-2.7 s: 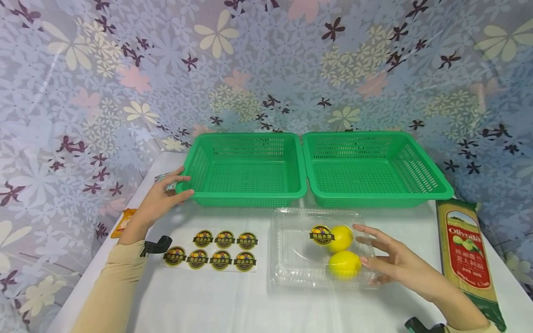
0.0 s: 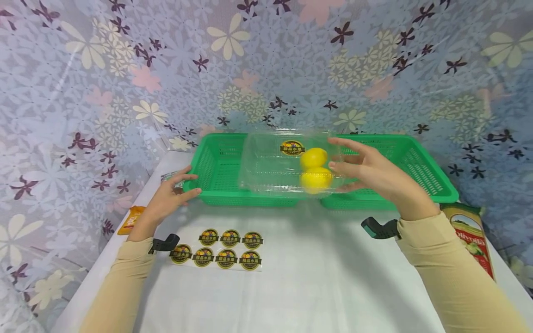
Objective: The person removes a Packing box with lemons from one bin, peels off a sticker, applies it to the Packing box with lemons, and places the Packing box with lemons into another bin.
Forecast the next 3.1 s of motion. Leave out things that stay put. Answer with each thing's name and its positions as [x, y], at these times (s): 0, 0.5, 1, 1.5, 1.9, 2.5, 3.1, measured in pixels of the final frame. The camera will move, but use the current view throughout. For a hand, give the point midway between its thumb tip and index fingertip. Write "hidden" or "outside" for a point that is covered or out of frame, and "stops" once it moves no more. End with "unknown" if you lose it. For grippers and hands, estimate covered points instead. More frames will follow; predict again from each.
clear plastic box with lemons: [291, 162] [272, 151] [258, 149] [255, 156] [253, 162] [255, 166] [256, 169]
right hand: [333, 152] [310, 140] [292, 136] [286, 145] [281, 151] [284, 155] [285, 160]

